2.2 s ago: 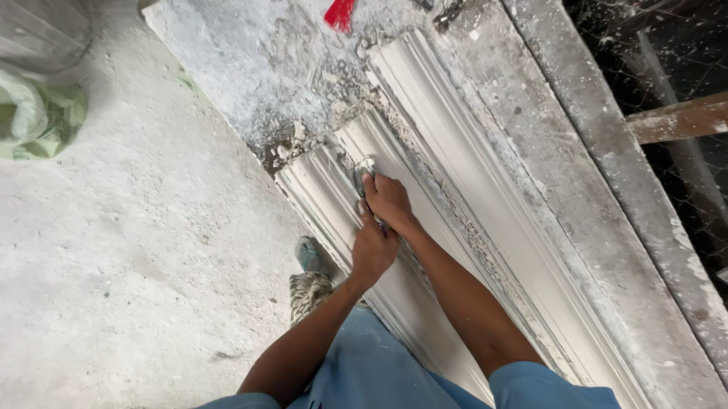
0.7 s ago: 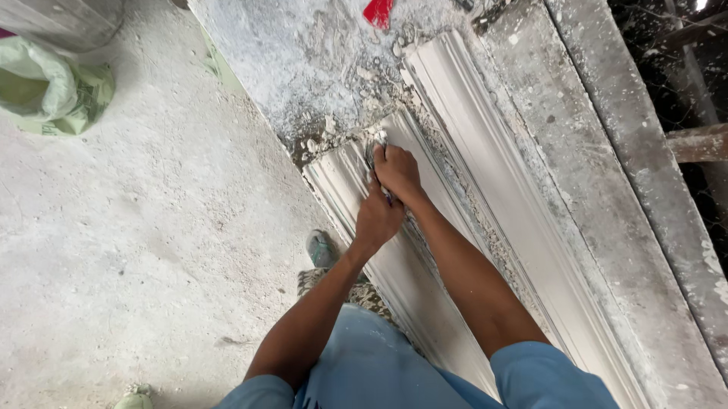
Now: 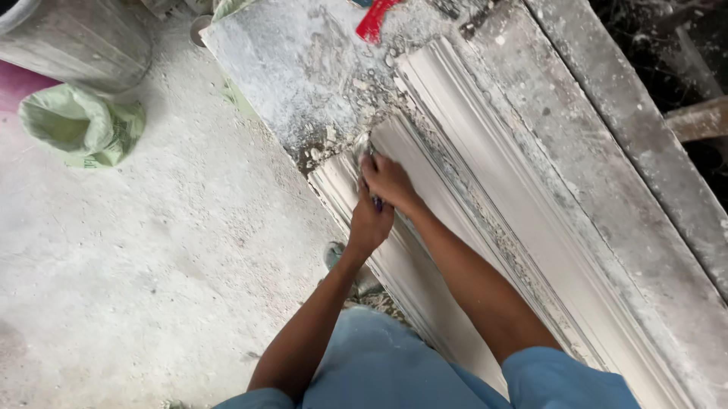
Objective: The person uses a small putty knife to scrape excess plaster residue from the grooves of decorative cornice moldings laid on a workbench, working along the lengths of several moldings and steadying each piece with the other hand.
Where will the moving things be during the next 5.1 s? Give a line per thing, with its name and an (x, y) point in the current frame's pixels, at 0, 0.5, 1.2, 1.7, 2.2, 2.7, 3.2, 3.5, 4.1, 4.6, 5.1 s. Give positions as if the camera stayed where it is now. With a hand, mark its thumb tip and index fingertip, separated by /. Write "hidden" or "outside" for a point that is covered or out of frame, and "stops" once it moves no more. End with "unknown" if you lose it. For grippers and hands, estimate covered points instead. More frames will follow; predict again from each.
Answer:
small putty knife: (369, 173) (369, 185) (366, 131) (358, 148) (371, 186) (380, 188) (377, 185) (377, 186) (383, 190) (387, 196) (391, 203)
left hand: (387, 198)/(362, 171) (381, 204)/(366, 184) (370, 143)/(361, 133) (348, 172)/(340, 165) (348, 194)/(361, 191) (359, 184)/(367, 186) (357, 191)/(367, 193) (359, 192)/(368, 193) (361, 193)/(370, 193) (360, 193)/(377, 197) (364, 195)/(380, 199)
right hand: (359, 152)/(367, 165) (452, 260)/(451, 252) (459, 272)/(467, 257) (466, 280)/(475, 270) (462, 309)/(479, 300) (461, 310)/(478, 304) (460, 311)/(483, 306) (461, 310)/(484, 306) (458, 313)/(481, 307) stops

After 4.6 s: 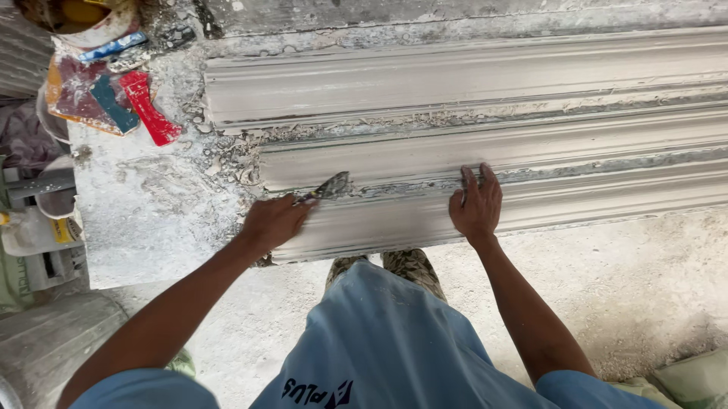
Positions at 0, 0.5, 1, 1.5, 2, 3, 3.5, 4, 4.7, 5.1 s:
small putty knife: (322, 191) (331, 191) (338, 189) (339, 189) (342, 188) (392, 182) (423, 182) (455, 177) (454, 170) (472, 167)
left hand: (306, 214)/(319, 200) (310, 211)/(321, 199) (316, 210)/(326, 199) (325, 207)/(337, 197) (331, 206)/(345, 196) (380, 199)/(382, 196) (409, 199)/(417, 193) (444, 193)/(444, 191) (440, 189)/(444, 182) (455, 184)/(463, 178)
right hand: (460, 191)/(466, 167) (460, 192)/(465, 168) (459, 193)/(466, 168) (460, 192)/(467, 167) (459, 193)/(464, 169) (518, 175)/(537, 154) (516, 181)/(535, 159) (516, 180)/(535, 159) (510, 183)/(532, 158) (623, 158)/(648, 140)

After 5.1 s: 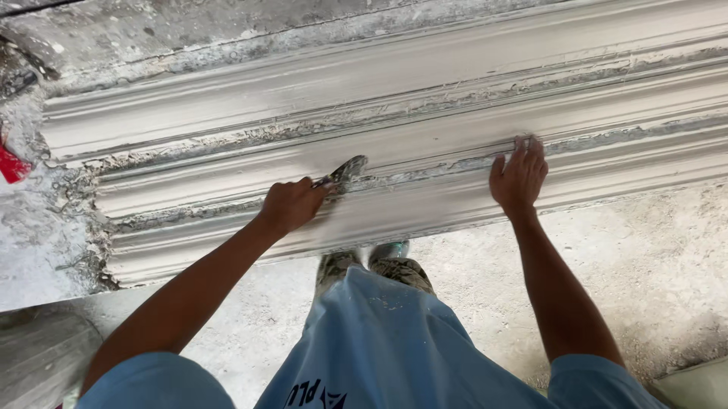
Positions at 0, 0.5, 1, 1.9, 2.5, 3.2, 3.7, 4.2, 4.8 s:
small putty knife: (338, 175) (341, 177) (357, 174) (459, 154) (475, 153) (487, 147) (501, 133) (510, 208) (528, 173)
left hand: (320, 194)/(329, 186) (325, 195)/(335, 186) (341, 194)/(353, 185) (447, 174)/(446, 172) (458, 173)/(459, 172) (476, 161)/(477, 155) (496, 151)/(483, 136) (535, 223)/(509, 220) (558, 187)/(527, 183)
right hand: (499, 152)/(522, 130) (499, 157)/(517, 136) (500, 158)/(519, 136) (527, 155)/(545, 133) (531, 154)/(557, 131) (548, 163)/(564, 136) (589, 124)/(583, 117) (550, 152)/(549, 149) (606, 92)/(594, 78)

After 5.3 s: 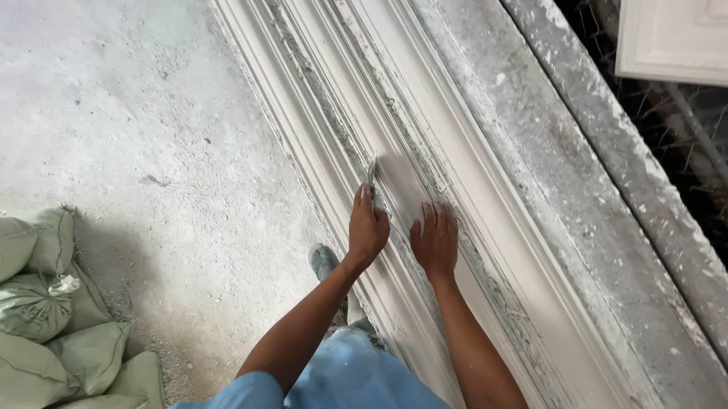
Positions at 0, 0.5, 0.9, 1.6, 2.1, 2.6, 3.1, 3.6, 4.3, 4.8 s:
small putty knife: (371, 182) (366, 158) (358, 138) (352, 189) (361, 178) (370, 167) (398, 227) (409, 254) (418, 274) (430, 290)
left hand: (377, 208)/(367, 181) (377, 188)/(366, 161) (369, 171)/(357, 146) (357, 209)/(348, 191) (335, 188)/(351, 184) (346, 162)/(356, 166) (376, 219)/(382, 224) (390, 251)/(394, 254) (394, 270)/(401, 272) (410, 292)/(402, 285)
right hand: (416, 221)/(426, 202) (417, 224)/(427, 206) (417, 225)/(427, 207) (417, 224)/(427, 206) (421, 232)/(430, 215) (441, 328)/(464, 324) (444, 349)/(466, 346) (442, 351)/(463, 349) (440, 353)/(461, 351) (443, 349)/(469, 352)

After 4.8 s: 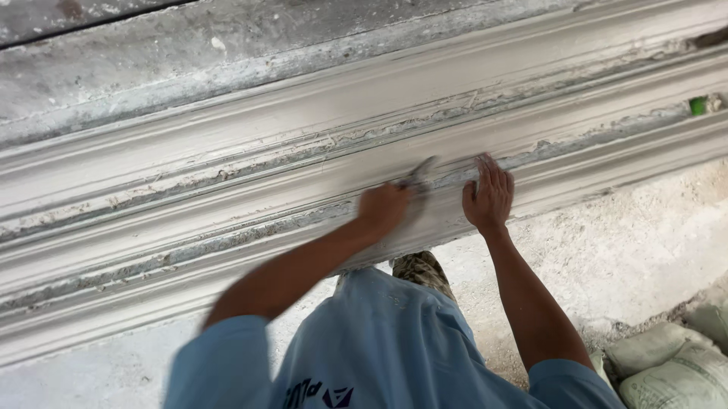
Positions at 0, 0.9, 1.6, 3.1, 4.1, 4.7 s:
small putty knife: (413, 176) (407, 173) (464, 160) (530, 150) (554, 141) (593, 133)
left hand: (410, 198)/(402, 202) (398, 192)/(403, 186) (454, 179)/(457, 172) (514, 174)/(512, 168) (550, 160)/(551, 153) (587, 154)/(584, 150)
right hand: (470, 179)/(479, 155) (556, 159)/(569, 139) (581, 141)/(595, 116) (589, 143)/(602, 118) (711, 100)/(723, 79) (707, 107)/(722, 85)

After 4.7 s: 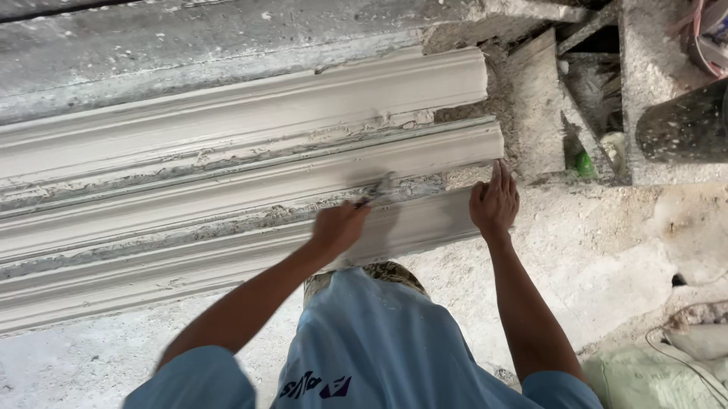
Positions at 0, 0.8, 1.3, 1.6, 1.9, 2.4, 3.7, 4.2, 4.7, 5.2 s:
small putty knife: (373, 194) (422, 188) (425, 184) (421, 188) (454, 179) (425, 184) (479, 172) (386, 195) (421, 192) (188, 292)
left hand: (362, 216)/(367, 210) (415, 205)/(416, 201) (426, 206)/(429, 200) (412, 207)/(414, 203) (436, 202)/(440, 193) (424, 207)/(428, 200) (480, 188)/(480, 189) (375, 219)/(381, 210) (404, 217)/(412, 204) (205, 309)/(182, 298)
right hand: (483, 178)/(499, 157) (482, 179)/(502, 158) (488, 180)/(504, 157) (489, 181)/(503, 158) (492, 177)/(509, 153) (496, 168)/(507, 153) (503, 169)/(513, 150) (499, 171)/(511, 156) (503, 167)/(513, 158) (302, 217)/(305, 209)

